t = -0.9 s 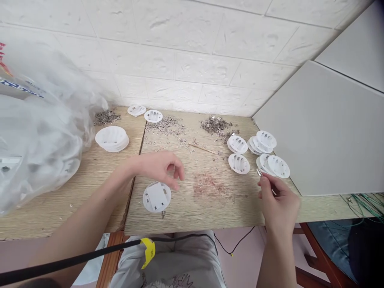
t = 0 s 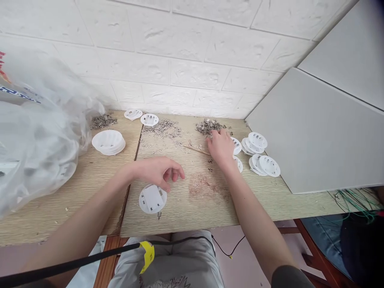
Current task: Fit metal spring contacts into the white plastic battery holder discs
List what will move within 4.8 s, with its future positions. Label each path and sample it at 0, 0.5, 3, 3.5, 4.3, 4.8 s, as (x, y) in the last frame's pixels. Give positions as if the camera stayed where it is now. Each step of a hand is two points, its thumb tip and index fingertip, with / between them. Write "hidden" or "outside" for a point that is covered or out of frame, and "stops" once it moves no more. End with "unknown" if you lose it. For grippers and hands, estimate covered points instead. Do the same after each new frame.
left hand: (168, 192)/(182, 181) (161, 198)/(183, 187) unknown
right hand: (210, 139)/(210, 135) (210, 138)/(207, 137) (207, 140)/(203, 141) (206, 138)/(203, 140) (208, 135)/(204, 135) (206, 138)/(202, 137)

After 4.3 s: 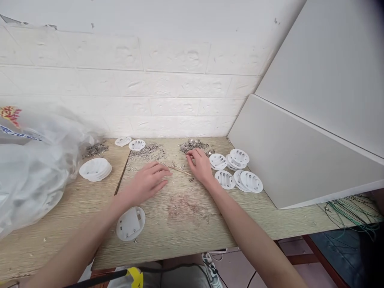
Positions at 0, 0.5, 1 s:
left hand: (167, 181)/(171, 178) (161, 176)/(166, 175) (162, 182)/(166, 182)

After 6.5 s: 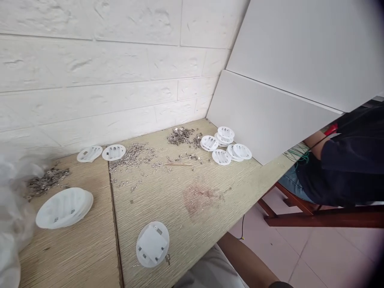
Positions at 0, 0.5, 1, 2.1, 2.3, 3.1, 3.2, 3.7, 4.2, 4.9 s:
white plastic battery holder disc: (152, 244) (152, 244) (152, 244) (164, 190) (172, 176) (160, 177) stops
thin wooden stick: (178, 165) (178, 165) (178, 165) hidden hidden hidden hidden hidden (168, 167) (172, 169)

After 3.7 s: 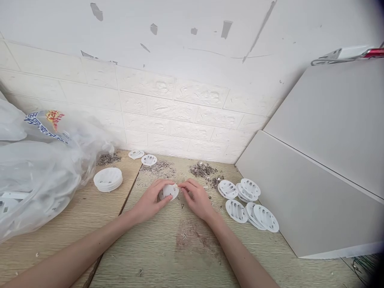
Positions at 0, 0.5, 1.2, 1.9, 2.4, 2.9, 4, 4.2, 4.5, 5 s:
white plastic battery holder disc: (169, 191) (170, 192) (168, 191) (172, 186) (174, 185) (175, 185) (176, 188) (177, 186) (176, 188) (175, 192)
thin wooden stick: hidden (180, 190) (182, 194) (184, 191) (185, 190) (187, 189) (188, 185) (189, 185) (188, 186) (186, 187)
left hand: (171, 195)/(174, 185) (172, 193)/(175, 185) (176, 192)/(173, 192) (172, 186)/(169, 179) (168, 182)/(169, 184) (168, 187)/(168, 182) (169, 190)/(171, 190) (169, 192)/(165, 196) (169, 191)/(170, 193) (169, 200)/(169, 203)
right hand: (182, 188)/(176, 188) (180, 193)/(174, 191) (176, 192)/(176, 196) (177, 189)/(180, 199) (177, 189)/(180, 200) (178, 187)/(182, 198) (177, 191)/(180, 186) (179, 190)/(181, 185) (178, 191)/(179, 185) (177, 195)/(176, 187)

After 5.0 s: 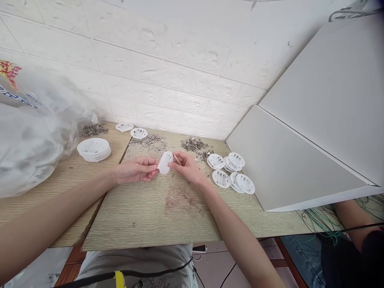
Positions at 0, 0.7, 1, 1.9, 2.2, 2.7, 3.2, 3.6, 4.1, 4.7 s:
white plastic battery holder disc: (165, 162) (166, 157) (166, 156) (162, 160) (162, 160) (164, 161) (158, 158) (161, 160) (157, 163) (161, 170)
left hand: (159, 169)/(159, 171) (159, 158)/(160, 157) (158, 152)/(159, 156) (159, 151)/(158, 157) (158, 151)/(157, 157) (159, 157)/(167, 159) (162, 158)/(158, 152) (162, 162)/(160, 157) (162, 158)/(163, 161) (166, 167)/(166, 167)
right hand: (167, 164)/(167, 158) (168, 160)/(171, 156) (168, 161)/(174, 157) (164, 168)/(165, 174) (164, 168)/(166, 173) (166, 164)/(168, 168) (197, 152)/(196, 153) (198, 155)/(198, 160) (198, 154)/(196, 156) (169, 162)/(167, 159)

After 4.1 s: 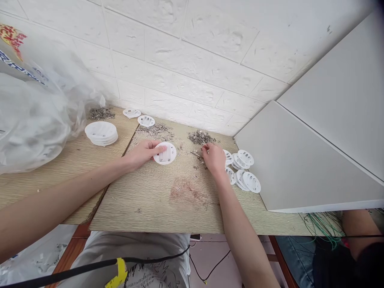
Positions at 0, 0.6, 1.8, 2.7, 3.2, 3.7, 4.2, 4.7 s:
white plastic battery holder disc: (164, 153) (167, 160) (168, 162) (167, 164) (167, 164) (167, 163) (167, 161) (164, 154)
thin wooden stick: hidden (187, 150) (181, 152) (179, 156) (178, 156) (178, 154) (183, 150) (180, 152)
left hand: (170, 148)/(170, 152) (173, 157)/(172, 158) (174, 155)/(173, 158) (175, 156)/(174, 159) (176, 157)/(175, 159) (175, 155)/(175, 159) (174, 160)/(174, 156) (167, 151)/(171, 151)
right hand: (206, 148)/(202, 150) (176, 153)/(174, 150) (172, 155)/(173, 157) (172, 156)/(175, 160) (172, 157)/(174, 160) (172, 156)/(174, 159) (177, 149)/(178, 153) (171, 153)/(174, 158)

